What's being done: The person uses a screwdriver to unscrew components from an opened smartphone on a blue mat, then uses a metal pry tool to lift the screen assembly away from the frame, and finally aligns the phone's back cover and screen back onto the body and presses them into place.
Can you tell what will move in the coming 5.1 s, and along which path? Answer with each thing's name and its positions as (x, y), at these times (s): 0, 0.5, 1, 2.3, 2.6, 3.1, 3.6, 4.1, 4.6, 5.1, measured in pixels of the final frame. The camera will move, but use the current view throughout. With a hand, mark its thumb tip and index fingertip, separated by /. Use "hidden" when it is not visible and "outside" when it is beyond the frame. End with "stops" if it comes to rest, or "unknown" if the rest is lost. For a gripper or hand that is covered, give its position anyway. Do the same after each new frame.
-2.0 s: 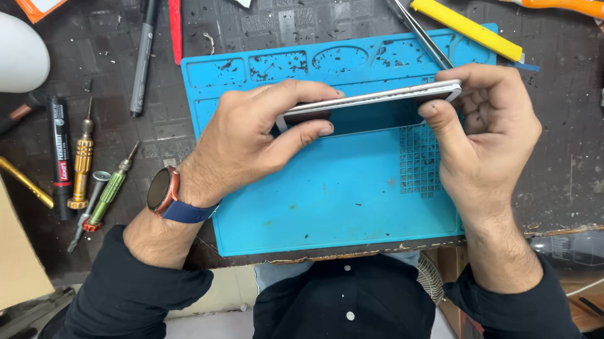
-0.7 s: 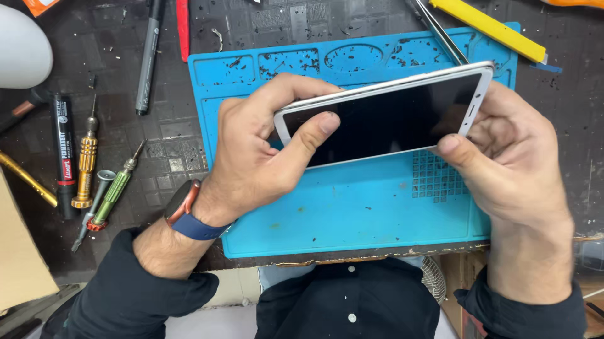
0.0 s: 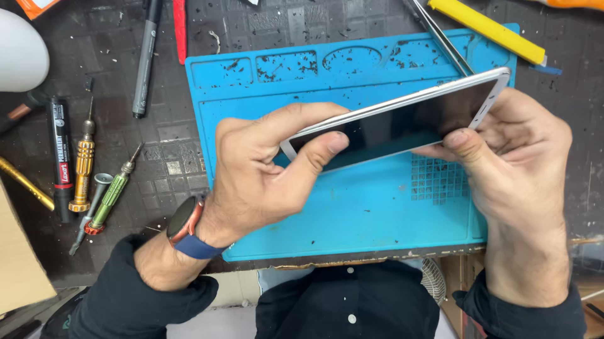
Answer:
white and rose-gold smartphone: (396, 122) (412, 109) (384, 115) (385, 140) (380, 140) (378, 134) (382, 130) (406, 107) (405, 135) (374, 163)
left hand: (341, 140)/(339, 114) (363, 159)/(332, 146) (379, 185)/(335, 110) (360, 155)/(359, 137) (359, 153)/(356, 133) (350, 150)/(349, 128) (352, 146)/(344, 121) (343, 138)/(354, 100) (326, 122)/(337, 108) (355, 190)/(376, 184)
right hand: (456, 130)/(453, 100) (424, 126)/(435, 102) (433, 109)/(441, 92) (412, 141)/(411, 115) (420, 144)/(418, 108) (440, 127)/(445, 105) (433, 135)/(427, 111) (470, 84)/(476, 82) (461, 142)/(498, 132) (385, 153)/(390, 121)

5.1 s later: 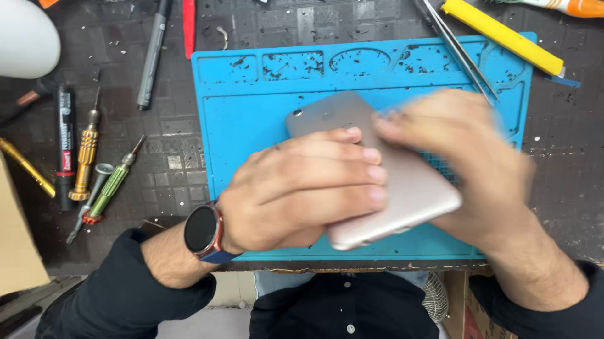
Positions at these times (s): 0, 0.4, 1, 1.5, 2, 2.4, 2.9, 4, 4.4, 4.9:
white and rose-gold smartphone: (377, 169) (382, 139) (390, 138) (386, 143) (384, 141) (368, 104) (376, 93) (383, 95) (391, 93) (394, 86)
left hand: (356, 195)/(376, 191) (330, 142)/(295, 102) (368, 151)/(363, 130) (364, 159)/(361, 141) (362, 154)/(357, 139) (333, 96)/(324, 70) (332, 102)/(326, 72) (336, 109)/(323, 95) (342, 111)/(325, 101) (345, 110)/(328, 110)
right hand: (390, 160)/(396, 127) (421, 147)/(440, 122) (405, 141)/(415, 124) (412, 155)/(420, 125) (423, 149)/(433, 127) (439, 115)/(460, 63) (412, 128)/(462, 23) (421, 127)/(471, 26) (428, 129)/(489, 18) (432, 118)/(489, 15)

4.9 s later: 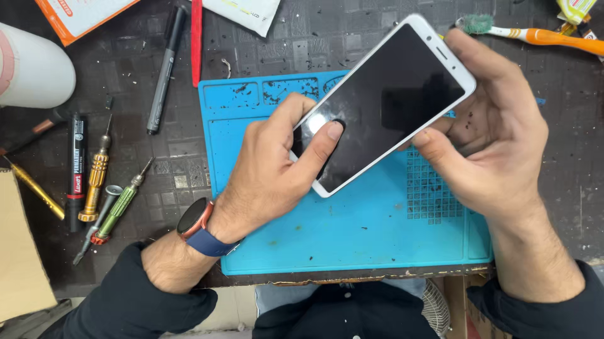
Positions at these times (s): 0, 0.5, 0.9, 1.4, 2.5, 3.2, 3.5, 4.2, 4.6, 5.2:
white and rose-gold smartphone: (382, 105) (388, 121) (375, 147) (379, 189) (293, 197) (305, 196) (314, 196) (293, 195) (302, 197) (303, 196)
orange and white toothbrush: (540, 37) (540, 37) (540, 37) (540, 37) (540, 37) (493, 159) (381, 227) (352, 217) (377, 221) (376, 223)
left hand: (339, 128)/(322, 129) (349, 161)/(348, 148) (348, 160)/(324, 176) (347, 160)/(328, 187) (301, 167)/(281, 194) (338, 180)/(292, 189) (345, 182)/(305, 187) (326, 201)/(277, 194) (339, 191)/(288, 191) (334, 183)/(290, 188)
right hand: (418, 133)/(460, 43) (421, 146)/(416, 61) (395, 140)/(379, 108) (380, 149)/(372, 141) (570, 42)/(575, 14) (456, 134)/(458, 132) (392, 200)/(375, 191) (366, 208)/(350, 194) (381, 206)/(371, 191) (381, 204)/(369, 195)

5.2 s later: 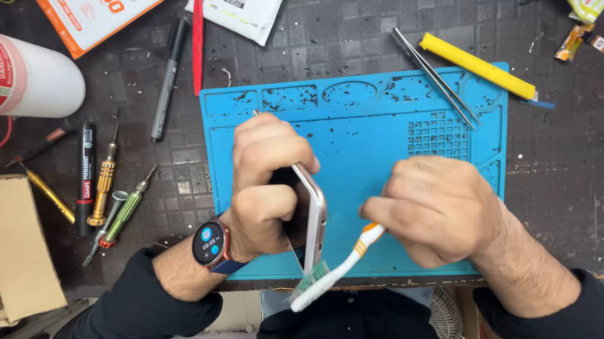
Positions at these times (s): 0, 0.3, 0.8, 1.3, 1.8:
white and rose-gold smartphone: (302, 202) (328, 190) (328, 161) stops
orange and white toothbrush: (376, 231) (484, 100) (494, 54) stops
left hand: (335, 189)/(289, 195) (344, 192)/(333, 189) (344, 184)/(360, 159) (344, 177)/(367, 150) (342, 190)/(366, 151)
right hand: (383, 210)/(370, 202) (491, 114)/(474, 109) (430, 166)/(435, 147) (221, 286)/(244, 231) (225, 275)/(245, 236)

